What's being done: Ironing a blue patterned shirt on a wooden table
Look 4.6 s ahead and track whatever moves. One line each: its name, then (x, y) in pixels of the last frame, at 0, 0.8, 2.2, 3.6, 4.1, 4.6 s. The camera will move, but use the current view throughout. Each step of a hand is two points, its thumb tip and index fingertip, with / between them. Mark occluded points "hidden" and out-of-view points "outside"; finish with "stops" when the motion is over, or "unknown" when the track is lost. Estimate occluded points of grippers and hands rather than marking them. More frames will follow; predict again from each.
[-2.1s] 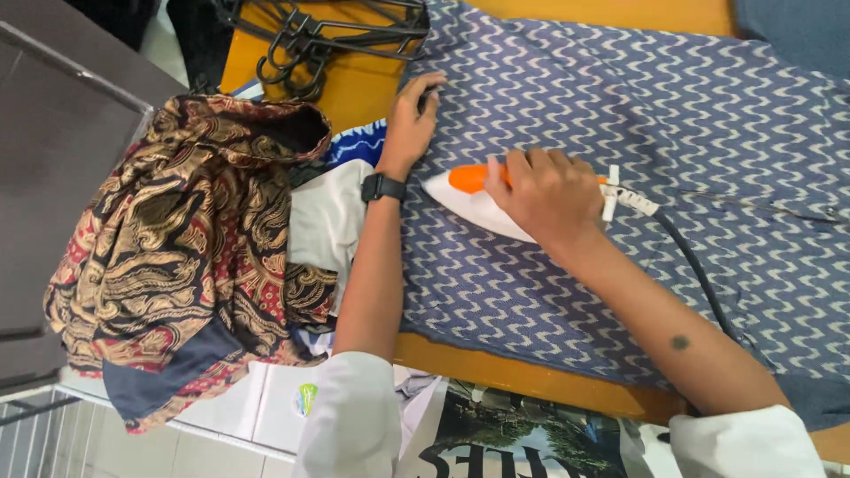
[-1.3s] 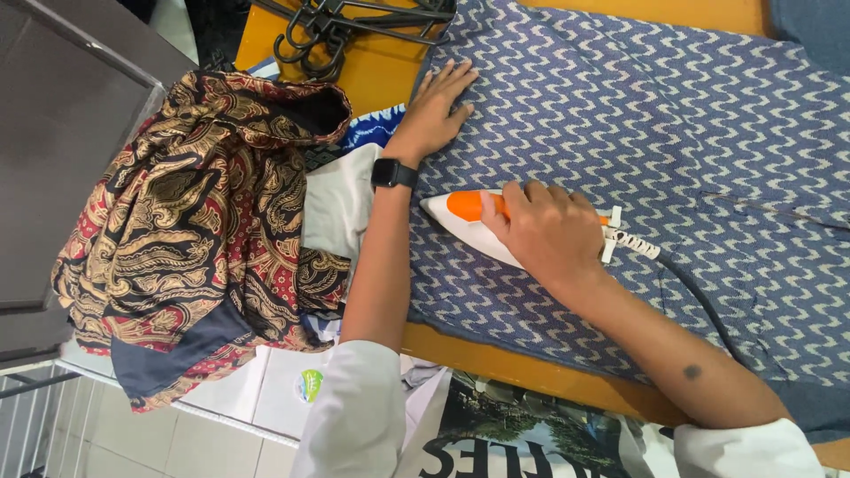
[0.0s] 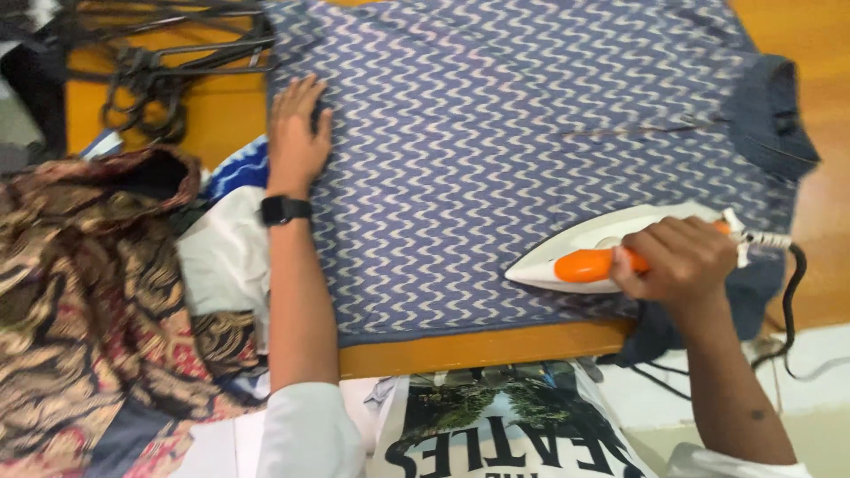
white and orange iron: (622, 252) (424, 260) (414, 211) (689, 192) (501, 205) (383, 209)
left hand: (324, 111)/(324, 85) (326, 121)/(325, 98) (316, 129)/(315, 106) (325, 126)/(328, 106) (312, 130)/(313, 108) (304, 137)/(304, 112)
right hand: (620, 241)/(628, 254) (394, 253)/(425, 249) (387, 190)/(417, 194) (688, 157)/(710, 170) (481, 184)/(507, 184) (338, 207)/(374, 181)

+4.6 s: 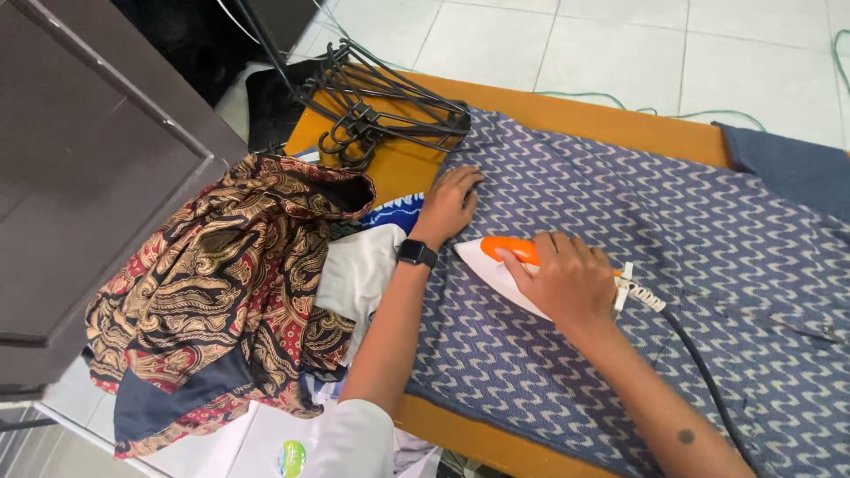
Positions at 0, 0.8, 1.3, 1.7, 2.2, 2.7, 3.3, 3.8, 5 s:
white and orange iron: (539, 275) (547, 295) (535, 318) (531, 318) (538, 296) (522, 309) (525, 313) (528, 329) (605, 327)
right hand: (502, 258)/(540, 250) (520, 281)/(536, 268) (510, 318)/(513, 301) (507, 318)/(505, 295) (512, 286)/(531, 272) (499, 310)/(502, 290) (504, 310)/(507, 287) (500, 338)/(500, 314) (577, 327)/(602, 303)

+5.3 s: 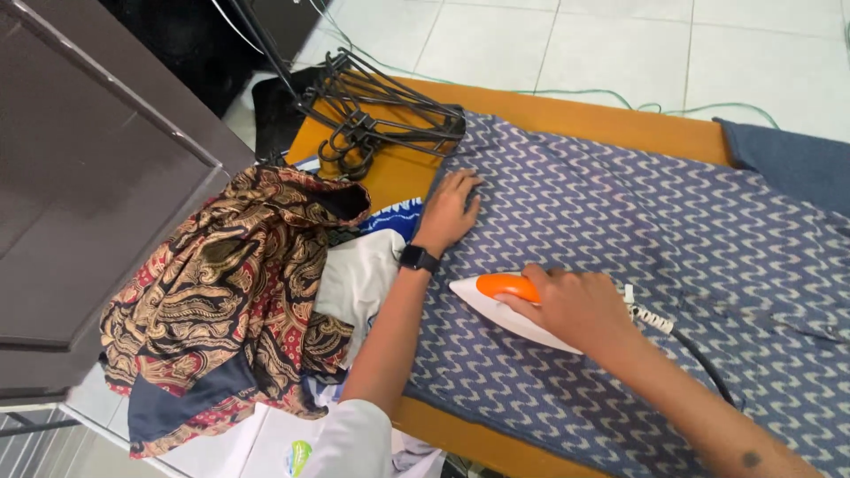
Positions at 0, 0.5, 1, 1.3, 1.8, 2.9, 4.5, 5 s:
white and orange iron: (537, 305) (539, 309) (702, 359) outside (679, 348) (781, 407) (588, 330) (595, 325)
left hand: (478, 199)/(482, 182) (480, 203)/(485, 186) (486, 194)/(494, 176) (498, 187)/(502, 171) (485, 195)/(490, 178) (491, 189)/(498, 173) unknown
right hand: (509, 303)/(534, 280) (505, 315)/(523, 288) (678, 346)/(700, 338) outside (653, 340)/(676, 326) (745, 402)/(747, 388) (567, 340)/(554, 304) (572, 339)/(558, 303)

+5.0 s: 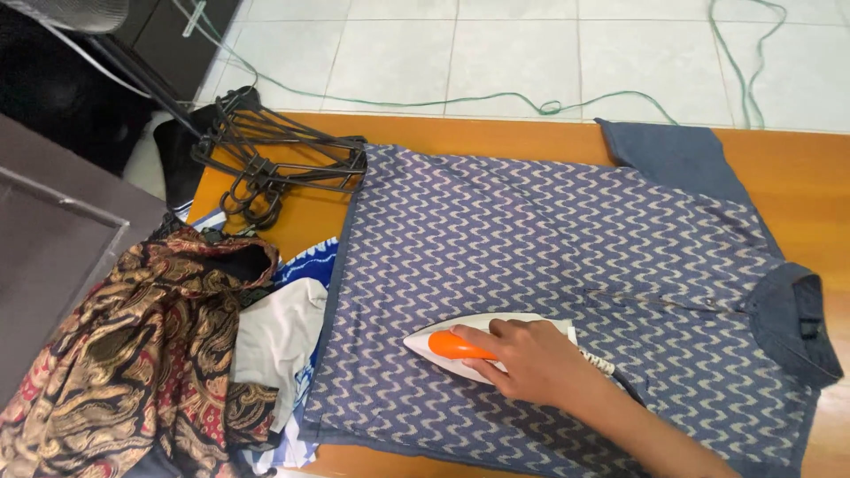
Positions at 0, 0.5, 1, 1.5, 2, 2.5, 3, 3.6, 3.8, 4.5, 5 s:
white and orange iron: (490, 347) (493, 356) (635, 370) (659, 369) (437, 355) (643, 394) (602, 392) (423, 351) (406, 373) (403, 375) (619, 420)
right hand: (469, 366)/(454, 331) (469, 356)/(463, 340) (622, 352)/(644, 354) (658, 350)/(673, 357) (410, 353)/(411, 333) (625, 396)/(625, 376) (594, 386)/(606, 381) (400, 354)/(413, 329) (382, 382)/(387, 356) (379, 383)/(380, 355) (591, 446)/(590, 399)

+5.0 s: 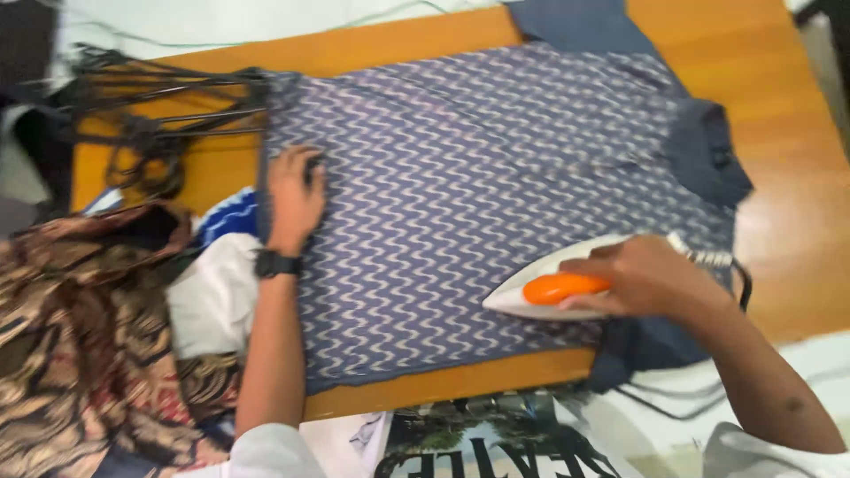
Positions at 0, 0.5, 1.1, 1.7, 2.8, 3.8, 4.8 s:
white and orange iron: (584, 279) (535, 289) (385, 273) (374, 275) (458, 298) (488, 248) (611, 246)
left hand: (319, 170)/(319, 156) (314, 182)/(313, 165) (310, 186)/(309, 170) (309, 185)/(308, 169) (319, 183)/(316, 166) (318, 187)/(315, 168) (324, 181)/(322, 161)
right hand: (565, 308)/(557, 270) (523, 308)/(512, 277) (356, 280)/(359, 250) (342, 284)/(348, 250) (438, 319)/(430, 285) (467, 257)/(482, 224) (586, 245)/(612, 224)

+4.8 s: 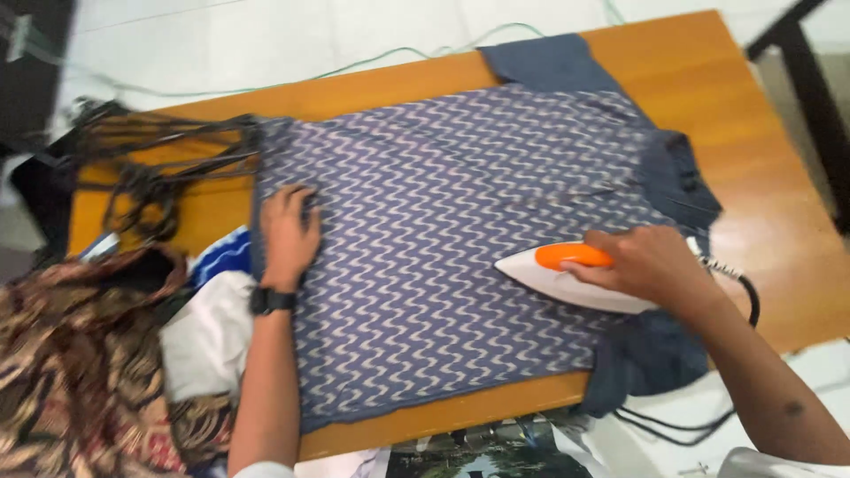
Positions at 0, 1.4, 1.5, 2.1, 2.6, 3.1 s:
white and orange iron: (595, 272) (373, 359) (370, 335) (464, 316) (668, 249) (647, 233)
left hand: (316, 212)/(314, 193) (289, 204)/(292, 196) (290, 204)/(294, 197) (305, 204)/(307, 194) (310, 202)/(310, 189) (315, 205)/(315, 191)
right hand: (570, 272)/(595, 251) (347, 394)/(366, 354) (343, 361)/(364, 330) (442, 345)/(452, 307) (648, 243)/(683, 231) (634, 221)/(660, 204)

